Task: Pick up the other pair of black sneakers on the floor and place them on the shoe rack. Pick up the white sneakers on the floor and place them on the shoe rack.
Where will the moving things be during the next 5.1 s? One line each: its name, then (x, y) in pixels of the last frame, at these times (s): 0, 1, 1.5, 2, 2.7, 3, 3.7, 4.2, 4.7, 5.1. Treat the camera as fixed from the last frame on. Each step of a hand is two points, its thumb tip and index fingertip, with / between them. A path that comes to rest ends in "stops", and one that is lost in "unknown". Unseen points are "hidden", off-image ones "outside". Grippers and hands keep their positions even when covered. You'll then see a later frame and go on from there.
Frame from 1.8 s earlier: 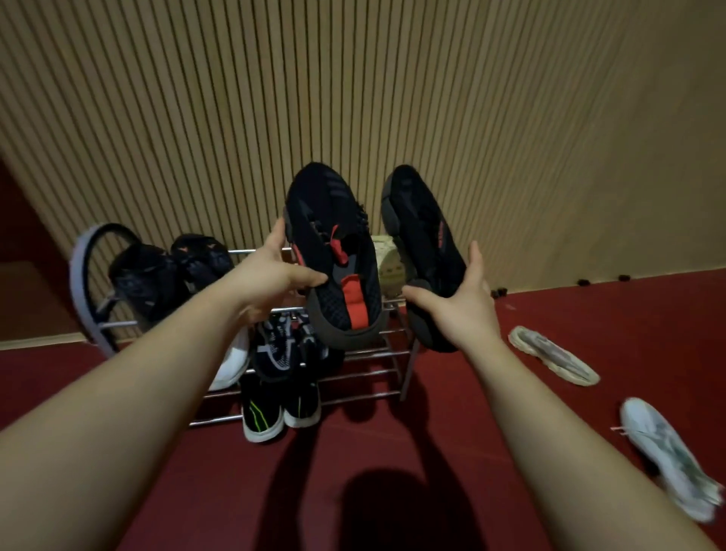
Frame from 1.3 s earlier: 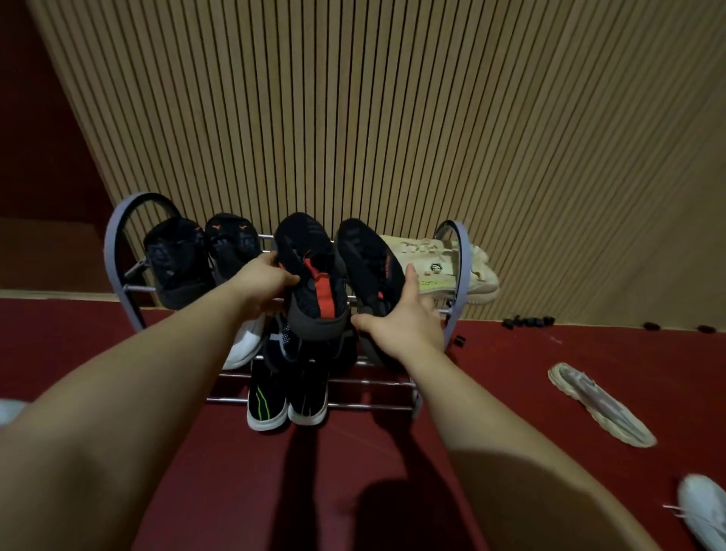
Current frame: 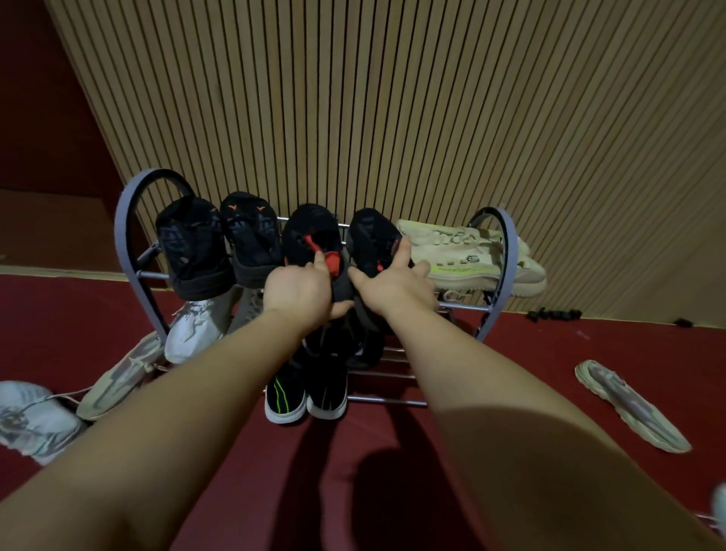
black sneaker with red tab: (314, 250) (318, 249) (317, 253) (321, 266) stops
white knit sneaker: (32, 420) (32, 420) (32, 420) (32, 420) (32, 420) (32, 420) (17, 436) (66, 471) (154, 460) (317, 441)
left hand: (350, 295)/(318, 239) (346, 309)/(325, 253) (345, 315)/(324, 246) (315, 329)/(283, 250) (65, 452)/(1, 418) (64, 448)/(18, 419) (34, 462)/(24, 446) outside (153, 528)/(110, 416) (313, 501)/(320, 395)
right hand: (353, 268)/(411, 234) (361, 294)/(371, 230) (354, 300)/(378, 243) (324, 315)/(335, 240) (129, 438)/(117, 369) (84, 439)/(78, 378) (62, 438)/(106, 404) (61, 489)/(104, 421) (186, 479)/(216, 397) (327, 470)/(363, 398)

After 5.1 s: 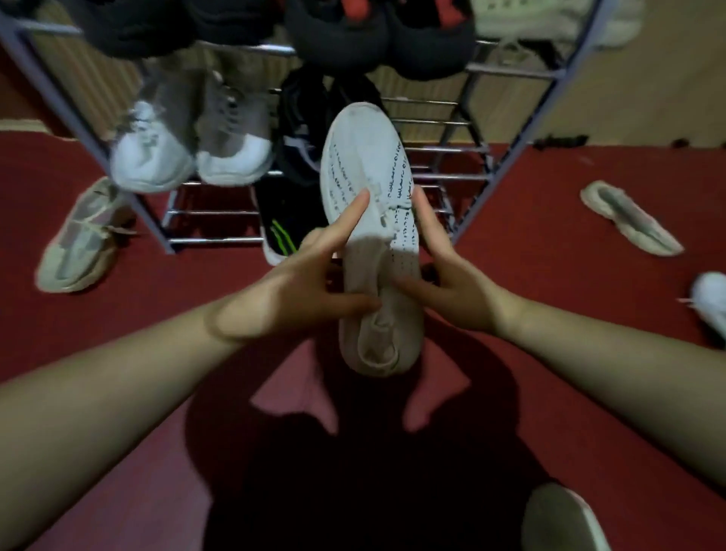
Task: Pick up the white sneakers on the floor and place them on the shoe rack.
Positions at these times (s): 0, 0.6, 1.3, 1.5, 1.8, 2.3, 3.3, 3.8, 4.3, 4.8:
white knit sneaker: (372, 239) (639, 214) outside outside outside outside outside outside (689, 321) (671, 353)
white knit sneaker: (711, 301) (711, 301) (711, 301) (711, 301) (711, 301) outside (679, 350) (681, 357) (680, 355) (648, 280)
left hand: (378, 304)/(363, 186) (601, 266)/(613, 174) (694, 263)/(706, 185) (687, 264)/(703, 199) (715, 280)/outside outside (697, 301)/(712, 254) (686, 312)/(697, 265) (654, 351)/(654, 305) (564, 243)/(539, 254)
right hand: (385, 273)/(416, 191) (610, 230)/(653, 185) (701, 224)/outside (706, 239)/outside outside outside (687, 379)/outside (708, 369)/outside (678, 374)/outside (660, 290)/(723, 274)

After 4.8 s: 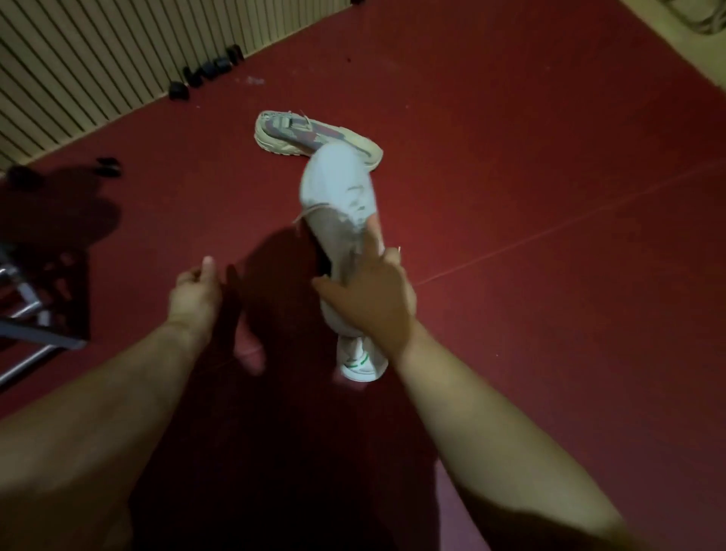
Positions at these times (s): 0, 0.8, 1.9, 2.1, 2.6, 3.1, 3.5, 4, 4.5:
white knit sneaker: (361, 354) (357, 296) (181, 316) (105, 399) outside outside (26, 410) outside outside
white knit sneaker: (343, 233) (281, 293) (23, 404) outside outside outside outside outside outside
left hand: (210, 258)/(212, 275) (318, 348)/(251, 297) (66, 435)/outside outside outside outside (8, 533)/outside outside outside
right hand: (317, 280)/(376, 212) (345, 335)/(391, 288) (192, 380)/(233, 291) (136, 445)/(175, 341) outside/(37, 466) (17, 482)/(44, 383) (89, 516)/(89, 401) outside/(18, 421) outside

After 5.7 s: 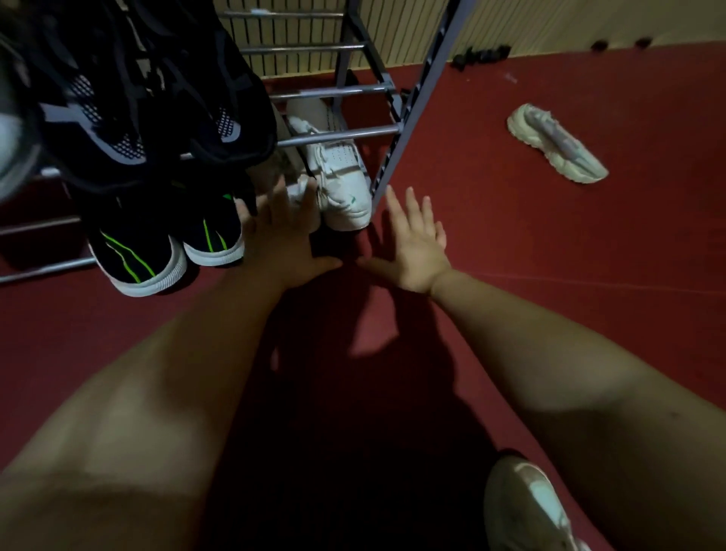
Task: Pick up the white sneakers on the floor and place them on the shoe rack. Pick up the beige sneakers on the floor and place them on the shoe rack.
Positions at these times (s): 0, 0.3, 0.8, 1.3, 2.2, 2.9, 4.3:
beige sneaker with gray panels: (556, 143) (556, 143) (556, 143) (556, 143) (564, 122) (594, 158) outside
left hand: (342, 261)/(311, 174) (418, 295)/(401, 200) (523, 237)/(517, 140) (580, 168)/(572, 101) (582, 130)/(528, 122) (604, 149)/(574, 108) outside
right hand: (358, 258)/(390, 183) (475, 267)/(511, 178) (525, 223)/(559, 157) (570, 176)/(597, 131) (564, 162)/(599, 125) (621, 191)/(670, 117) outside

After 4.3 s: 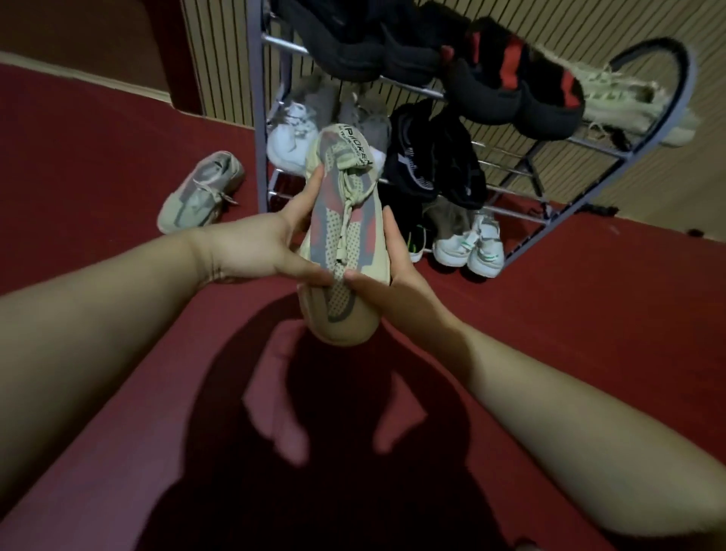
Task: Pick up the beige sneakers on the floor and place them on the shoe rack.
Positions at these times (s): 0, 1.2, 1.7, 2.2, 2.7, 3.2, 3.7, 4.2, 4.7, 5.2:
beige sneaker with gray panels: (344, 233) (258, 256) (262, 273) (273, 280) (282, 272) (294, 262) (298, 255) (316, 218) (324, 218) (330, 225)
beige sneaker with gray panels: (201, 193) (201, 193) (196, 208) (191, 251) (200, 243) (203, 241) (229, 258) (248, 256) (252, 252) (290, 214)
left hand: (329, 282)/(326, 171) (197, 232)/(155, 188) (201, 249)/(177, 196) (196, 310)/(160, 243) (209, 292)/(175, 240) (205, 273)/(181, 235) (229, 289)/(207, 246) (240, 289)/(222, 244) (250, 286)/(229, 241) (306, 240)/(271, 204)
right hand: (351, 281)/(379, 218) (256, 278)/(285, 240) (260, 297)/(285, 273) (242, 302)/(294, 277) (254, 309)/(302, 278) (287, 299)/(312, 268) (295, 294)/(314, 263) (293, 232)/(313, 230) (304, 236)/(322, 220) (309, 269)/(330, 239)

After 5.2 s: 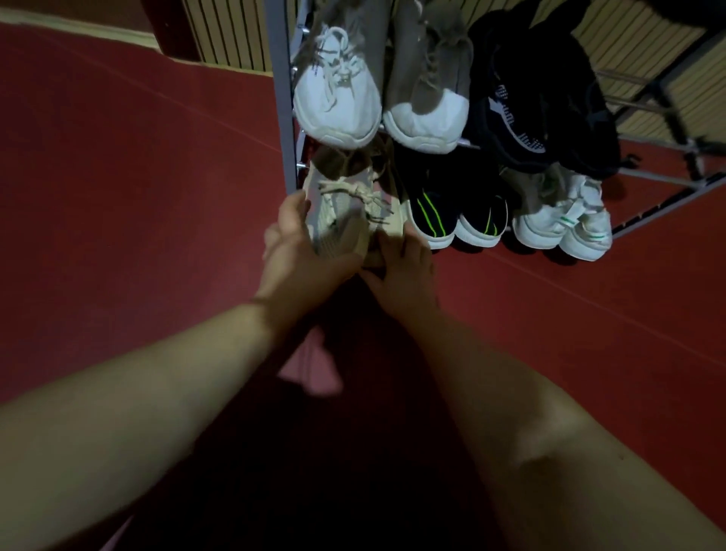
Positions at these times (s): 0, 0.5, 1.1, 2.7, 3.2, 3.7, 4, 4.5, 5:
beige sneaker with gray panels: (383, 210) (375, 206) (374, 204) (385, 189) (391, 187) (397, 178) stops
beige sneaker with gray panels: (337, 210) (321, 196) (320, 197) (332, 191) (340, 192) (353, 188) (353, 188) (353, 188) (348, 179)
left hand: (364, 250)/(306, 194) (349, 236)/(302, 174) (349, 227)/(294, 174) (349, 248)/(309, 167) (358, 248)/(327, 165) (425, 252)/(420, 175) (434, 240)/(413, 180) (338, 254)/(337, 173) (351, 215)/(364, 185)
right hand: (358, 271)/(382, 226) (349, 257)/(398, 215) (370, 235)/(384, 230) (363, 232)/(393, 199) (376, 218)/(392, 203) (483, 219)/(506, 208) (492, 217)/(510, 223) (378, 245)/(385, 182) (387, 226)/(379, 212)

